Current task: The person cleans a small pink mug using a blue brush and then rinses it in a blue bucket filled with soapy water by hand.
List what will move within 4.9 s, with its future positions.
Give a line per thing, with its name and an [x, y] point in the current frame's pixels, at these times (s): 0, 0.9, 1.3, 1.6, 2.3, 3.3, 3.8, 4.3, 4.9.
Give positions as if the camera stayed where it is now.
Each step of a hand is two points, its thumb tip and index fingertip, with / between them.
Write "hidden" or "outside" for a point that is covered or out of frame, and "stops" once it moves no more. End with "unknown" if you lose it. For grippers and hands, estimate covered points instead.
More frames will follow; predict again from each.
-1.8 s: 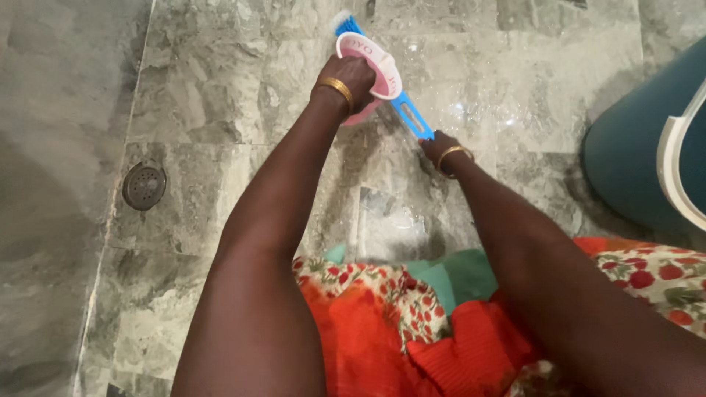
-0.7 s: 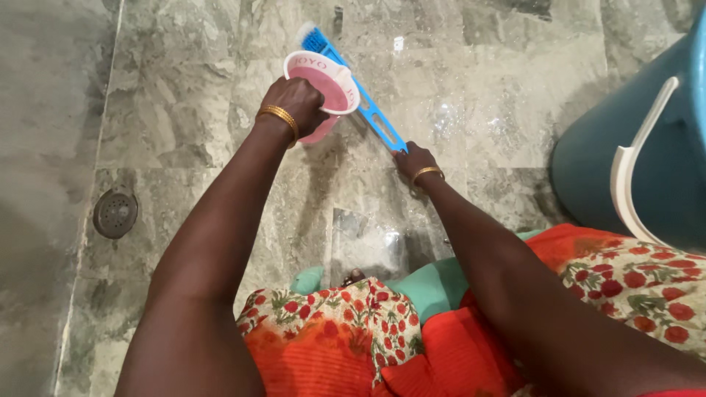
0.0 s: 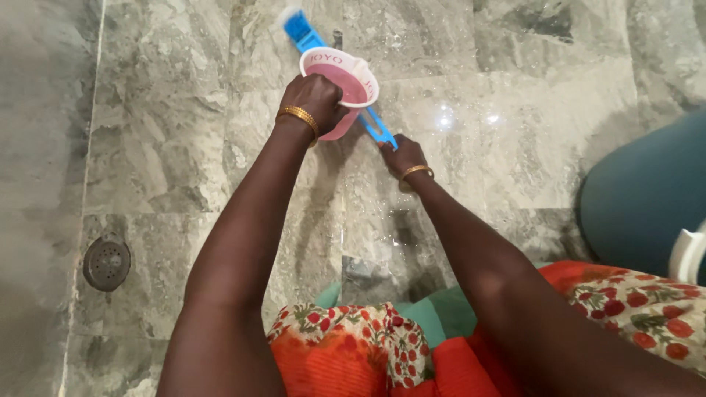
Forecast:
small pink mug with white rim: [339, 88] [400, 45] [401, 40] [420, 44] [429, 59] [425, 59] [427, 82] [428, 71] [354, 91]
long-handled blue brush: [355, 97] outside [447, 21] [593, 1] outside [518, 67] [532, 69] [445, 103] [385, 78]
left hand: [343, 109]/[330, 107] [410, 58]/[400, 54] [430, 55]/[420, 47] [440, 67]/[429, 60] [445, 76]/[431, 68] [439, 81]/[424, 73] [447, 101]/[433, 89] [435, 100]/[423, 86] [372, 105]/[357, 96]
right hand: [381, 142]/[391, 147] [491, 70]/[492, 86] [466, 111]/[486, 103] [546, 77]/[557, 90] [511, 69]/[531, 53] [490, 149]/[504, 147] [497, 152]/[510, 150] [433, 171]/[448, 162] [406, 155]/[419, 138]

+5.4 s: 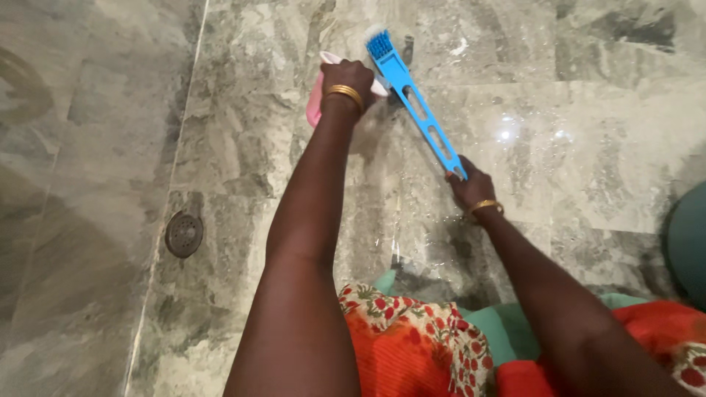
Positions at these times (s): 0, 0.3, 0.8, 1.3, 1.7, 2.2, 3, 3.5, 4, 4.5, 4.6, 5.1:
small pink mug with white rim: [340, 88] [296, 122] [275, 138] [245, 154] [220, 159] [237, 125] [291, 109] [340, 115] [375, 132] [389, 121] [392, 120] [403, 125]
long-handled blue brush: [416, 105] [373, 121] [329, 134] [304, 141] [279, 155] [294, 112] [360, 96] [371, 83] [391, 71] [420, 65] [409, 72] [433, 83]
left hand: [373, 98]/[363, 88] [326, 121]/[316, 113] [298, 133]/[286, 130] [270, 146]/[266, 140] [249, 144]/[246, 141] [263, 135]/[254, 133] [316, 113]/[316, 116] [364, 125]/[354, 122] [398, 139]/[382, 132] [414, 140]/[400, 131] [419, 139]/[403, 132] [433, 145]/[424, 134]
right hand: [447, 175]/[457, 157] [425, 171]/[429, 152] [379, 177]/[381, 158] [362, 173]/[364, 155] [337, 189]/[335, 165] [334, 160]/[335, 137] [400, 152]/[405, 127] [410, 136]/[416, 114] [429, 131]/[437, 109] [443, 137]/[456, 113] [448, 139]/[459, 114] [462, 156]/[475, 134]

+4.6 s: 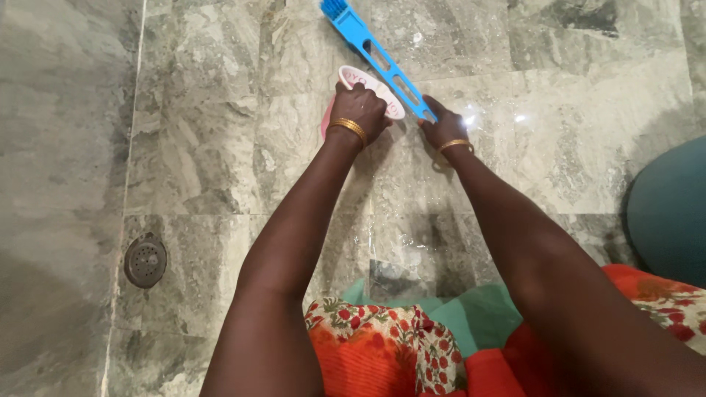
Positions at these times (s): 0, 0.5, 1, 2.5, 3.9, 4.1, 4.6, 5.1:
small pink mug with white rim: [361, 106] [373, 111] [375, 112] [403, 76] [401, 98] [406, 87] [442, 65] [438, 67]
long-handled blue brush: [376, 56] [401, 67] [388, 88] [428, 58] [440, 64] [475, 53] [453, 29] [429, 33]
left hand: [389, 124]/[373, 118] [405, 129]/[394, 119] [408, 128]/[399, 121] [437, 96]/[424, 87] [433, 123]/[422, 109] [430, 118]/[418, 105] [457, 90]/[445, 82] [447, 93]/[438, 89]
right hand: [420, 123]/[429, 97] [435, 140]/[446, 117] [429, 163]/[437, 138] [438, 148]/[455, 124] [461, 142]/[474, 121] [479, 139]/[496, 119] [471, 134]/[488, 111] [464, 126]/[479, 100]

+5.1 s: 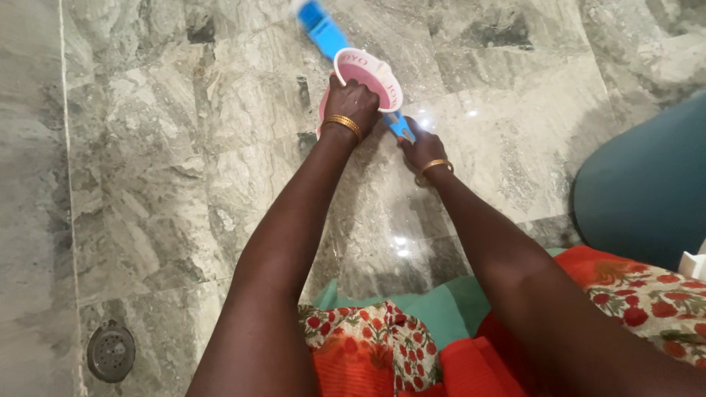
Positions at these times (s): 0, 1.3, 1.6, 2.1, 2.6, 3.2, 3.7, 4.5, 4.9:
small pink mug with white rim: [362, 90] [403, 87] [413, 79] [430, 26] [411, 53] [426, 28] [428, 39] [397, 56] [332, 96]
long-handled blue brush: [351, 63] [449, 79] [494, 73] [469, 92] [489, 74] [428, 75] [547, 42] outside [372, 44]
left hand: [375, 111]/[366, 109] [432, 104]/[430, 106] [450, 103]/[448, 104] [458, 67]/[451, 71] [432, 100]/[428, 100] [429, 81]/[425, 90] [420, 83]/[415, 90] [393, 96]/[390, 103] [356, 118]/[356, 114]
right hand: [399, 139]/[407, 114] [454, 166]/[472, 146] [479, 160]/[501, 145] [456, 169]/[476, 154] [461, 161]/[480, 150] [440, 141]/[456, 121] [494, 124]/[516, 118] [529, 56]/[535, 61] [407, 107]/[414, 94]

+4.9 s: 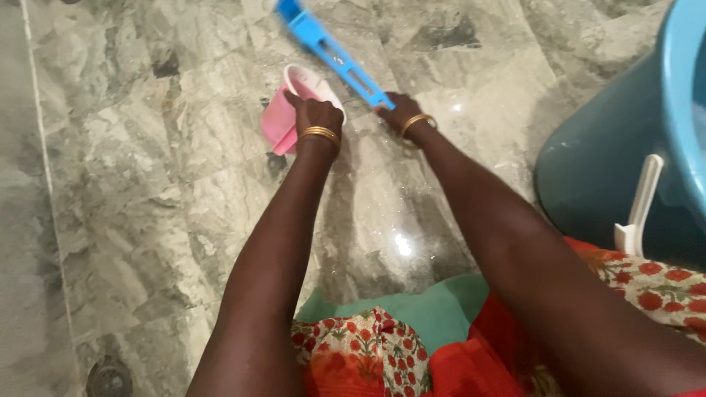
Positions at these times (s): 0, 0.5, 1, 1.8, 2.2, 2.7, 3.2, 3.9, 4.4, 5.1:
small pink mug with white rim: [298, 109] [224, 157] [208, 140] [248, 107] [251, 132] [242, 137] [271, 142] [285, 140] [284, 147] [303, 144]
long-handled blue brush: [333, 53] [311, 68] [268, 112] [383, 40] [308, 64] [321, 77] [292, 112] [291, 120] [328, 94] [350, 95]
left hand: [325, 128]/[325, 123] [262, 153]/[257, 148] [237, 145]/[235, 143] [255, 145]/[254, 150] [276, 153]/[263, 150] [252, 158]/[251, 150] [280, 162]/[275, 144] [286, 167]/[286, 151] [289, 169]/[286, 154] [311, 164]/[307, 148]
right hand: [376, 110]/[382, 96] [343, 132]/[353, 110] [318, 161]/[322, 140] [395, 92]/[406, 79] [345, 113]/[353, 91] [354, 127]/[362, 108] [349, 170]/[349, 152] [345, 177]/[346, 160] [355, 167]/[364, 148] [377, 162]/[386, 148]

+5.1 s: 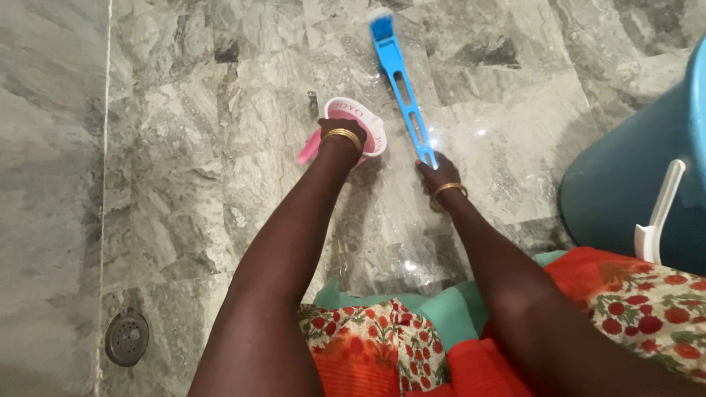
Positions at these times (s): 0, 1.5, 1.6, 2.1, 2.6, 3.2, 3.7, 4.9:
small pink mug with white rim: [352, 131] [353, 140] [354, 139] [359, 138] [365, 132] [380, 124] [384, 124] [376, 126]
long-handled blue brush: [404, 89] [432, 74] [447, 74] [393, 121] [446, 121] [458, 113] [430, 85] [411, 84]
left hand: [357, 151]/[354, 136] [368, 159]/[358, 150] [365, 159]/[357, 151] [377, 154]/[363, 145] [382, 151]/[370, 139] [385, 150]/[377, 142] [378, 150]/[377, 148] [370, 159]/[364, 158]
right hand: [420, 159]/[431, 147] [447, 154]/[454, 134] [449, 156]/[457, 135] [437, 193]/[435, 170] [482, 201]/[484, 179] [481, 196]/[486, 172] [455, 167]/[459, 143] [386, 164]/[386, 149]

